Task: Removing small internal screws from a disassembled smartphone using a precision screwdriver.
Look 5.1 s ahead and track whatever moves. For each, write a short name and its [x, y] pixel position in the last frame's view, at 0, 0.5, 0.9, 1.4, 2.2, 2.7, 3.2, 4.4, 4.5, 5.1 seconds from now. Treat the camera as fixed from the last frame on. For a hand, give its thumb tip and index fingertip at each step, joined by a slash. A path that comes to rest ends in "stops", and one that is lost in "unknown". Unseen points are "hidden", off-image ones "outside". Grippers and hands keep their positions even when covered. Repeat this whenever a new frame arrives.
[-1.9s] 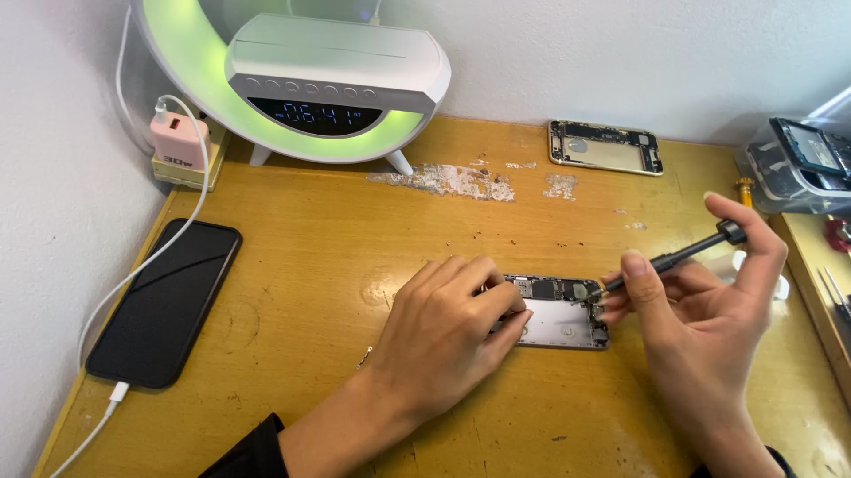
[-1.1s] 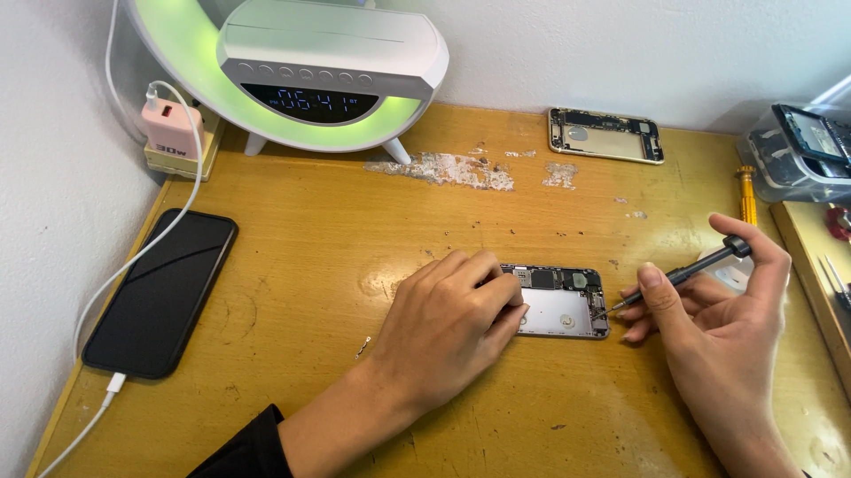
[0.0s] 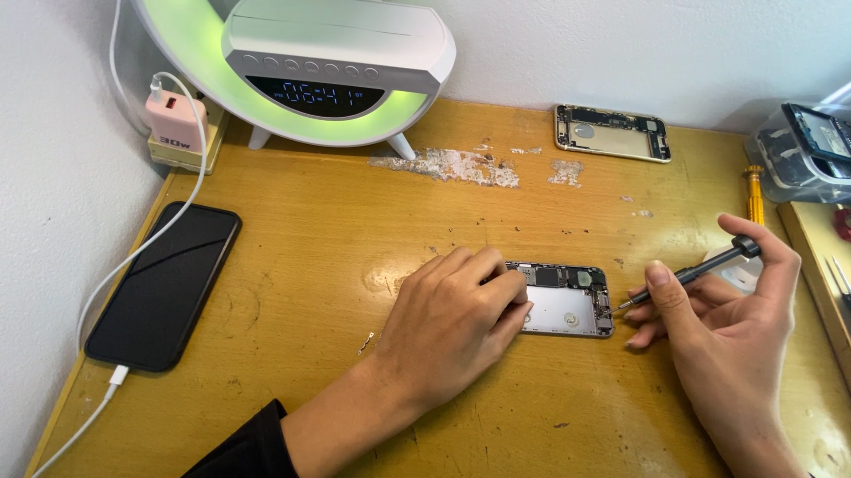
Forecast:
black precision screwdriver: [689, 275] [689, 275] [688, 275] [690, 280] [670, 305] [682, 307] [663, 317] [719, 300] [717, 296] [703, 298]
left hand: [525, 302]/[501, 302] [523, 301]/[502, 303] [523, 301]/[502, 303] [523, 303]/[503, 302] [520, 300]/[504, 302] [523, 300]/[508, 304] [539, 315]/[524, 321] [548, 322]/[523, 325] stops
right hand: [650, 269]/[722, 224] [651, 269]/[723, 225] [650, 269]/[719, 227] [645, 279]/[734, 228] [637, 307]/[705, 272] [626, 308]/[740, 267] [599, 310]/[733, 285] [657, 292]/[783, 260] [665, 287]/[775, 251] [652, 294]/[751, 257]

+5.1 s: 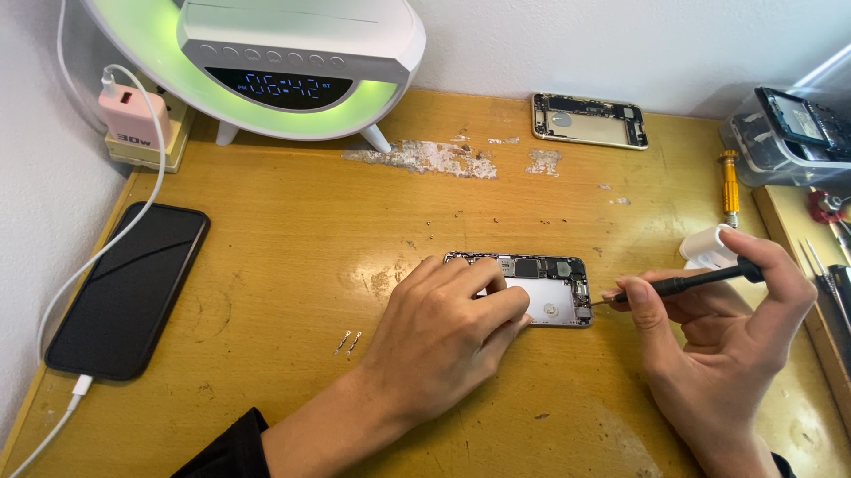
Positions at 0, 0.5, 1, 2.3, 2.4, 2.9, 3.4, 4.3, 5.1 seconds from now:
black precision screwdriver: [678, 284] [675, 284] [660, 295] [642, 327] [633, 331] [626, 330] [629, 328] [658, 317] [645, 302]
right hand: [628, 282]/[724, 242] [623, 287]/[720, 241] [612, 294]/[699, 261] [585, 317]/[719, 303] [579, 322]/[706, 314] [568, 328]/[690, 314] [574, 325]/[695, 308] [613, 312]/[702, 294] [607, 304]/[667, 278]

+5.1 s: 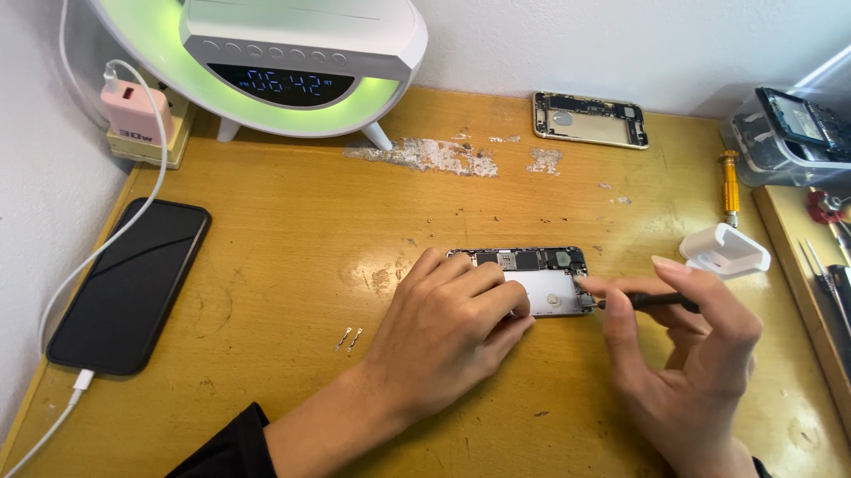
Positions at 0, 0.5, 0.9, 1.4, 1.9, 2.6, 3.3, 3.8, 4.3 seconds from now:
black precision screwdriver: [645, 300] [641, 294] [675, 264] [520, 177] [511, 184] [553, 177] [524, 184] [531, 183] [568, 192]
left hand: [528, 315]/[508, 318] [523, 321]/[513, 318] [515, 318]/[510, 320] [483, 324]/[497, 323] [479, 329]/[497, 324] [511, 314]/[499, 323] [511, 319]/[500, 324] [522, 322]/[500, 324] [484, 244]/[459, 205]
right hand: [607, 302]/[667, 276] [595, 288]/[670, 256] [619, 265]/[736, 212] [482, 185]/[537, 143] [474, 193]/[527, 158] [509, 181]/[577, 150] [486, 195]/[550, 171] [495, 192]/[560, 170] [528, 186]/[606, 159]

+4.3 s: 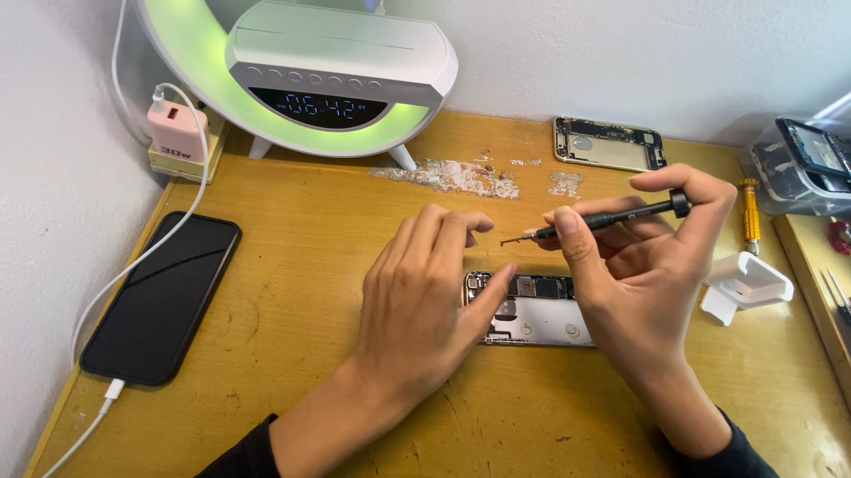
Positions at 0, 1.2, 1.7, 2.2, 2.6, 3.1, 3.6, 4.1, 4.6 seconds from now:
black precision screwdriver: [598, 222] [603, 237] [599, 239] [597, 239] [622, 235] [693, 281] [697, 287] stops
left hand: [512, 268]/[488, 230] [505, 271]/[495, 270] [504, 273]/[491, 273] [506, 275]/[487, 276] [520, 290]/[505, 282] [546, 325]/[523, 329] [539, 323]/[520, 326] stops
right hand: [558, 214]/[638, 191] [570, 225]/[641, 202] [565, 229]/[634, 202] [563, 231]/[632, 204] [592, 224]/[656, 191] [662, 270]/[721, 236] [667, 276]/[728, 242] stops

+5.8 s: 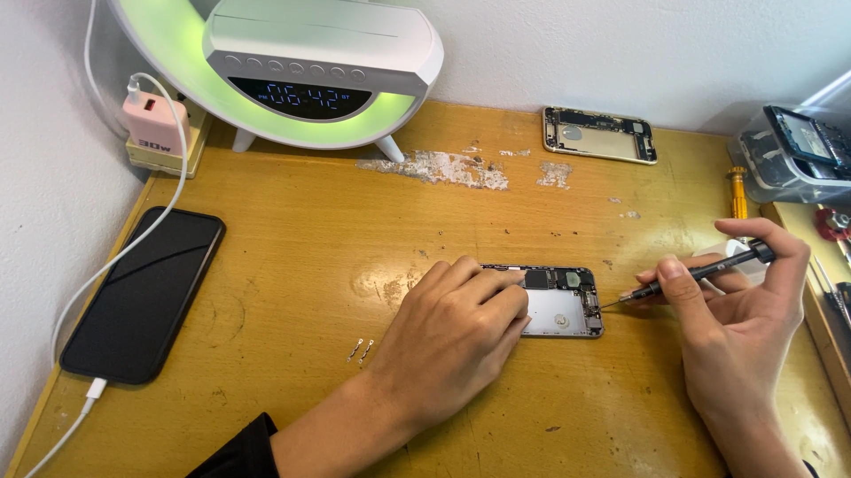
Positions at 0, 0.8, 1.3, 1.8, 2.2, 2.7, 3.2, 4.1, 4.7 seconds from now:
black precision screwdriver: [689, 276] [647, 295] [645, 296] [685, 295] [681, 293] [681, 293] [681, 292] [668, 286] [658, 293]
left hand: [525, 317]/[507, 317] [550, 334]/[532, 331] [548, 332]/[529, 332] [541, 325]/[523, 329] [530, 308]/[515, 313] [525, 309]/[505, 310] [526, 307]/[506, 309] [513, 291]/[507, 287] [480, 252]/[473, 243]
right hand: [661, 264]/[726, 229] [623, 284]/[684, 250] [619, 287]/[682, 250] [644, 284]/[735, 247] [637, 286]/[723, 249] [633, 286]/[721, 250] [637, 285]/[722, 251] [640, 277]/[690, 248] [614, 285]/[679, 253]

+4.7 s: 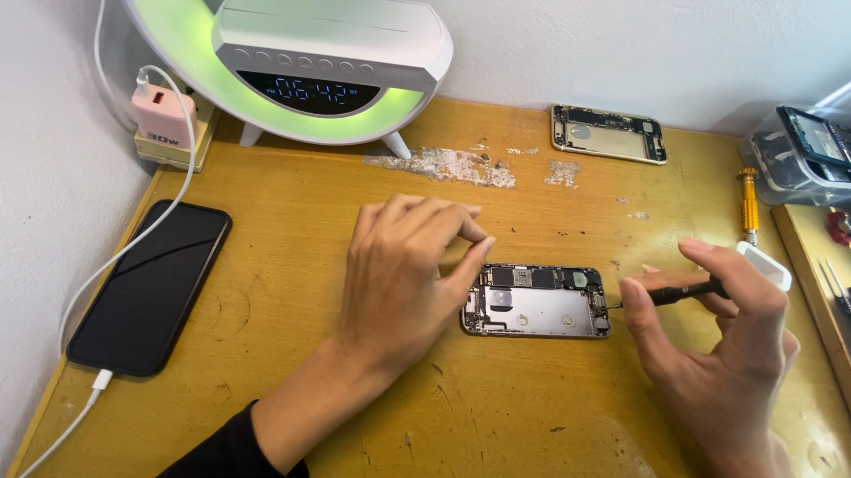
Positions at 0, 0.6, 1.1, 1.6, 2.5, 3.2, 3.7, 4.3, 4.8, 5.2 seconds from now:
black precision screwdriver: [669, 295] [672, 326] [654, 333] [647, 331] [645, 327] [702, 289] [689, 283] stops
left hand: [488, 250]/[481, 241] [538, 320]/[532, 317] [535, 322]/[531, 321] [535, 325]/[530, 322] [538, 325]/[529, 325] [547, 327]/[535, 294] [544, 324]/[531, 284] stops
right hand: [623, 286]/[691, 255] [619, 304]/[751, 300] [595, 316]/[726, 313] [586, 324]/[711, 312] [585, 323]/[704, 309] [651, 276]/[757, 250] [641, 276]/[734, 240] stops

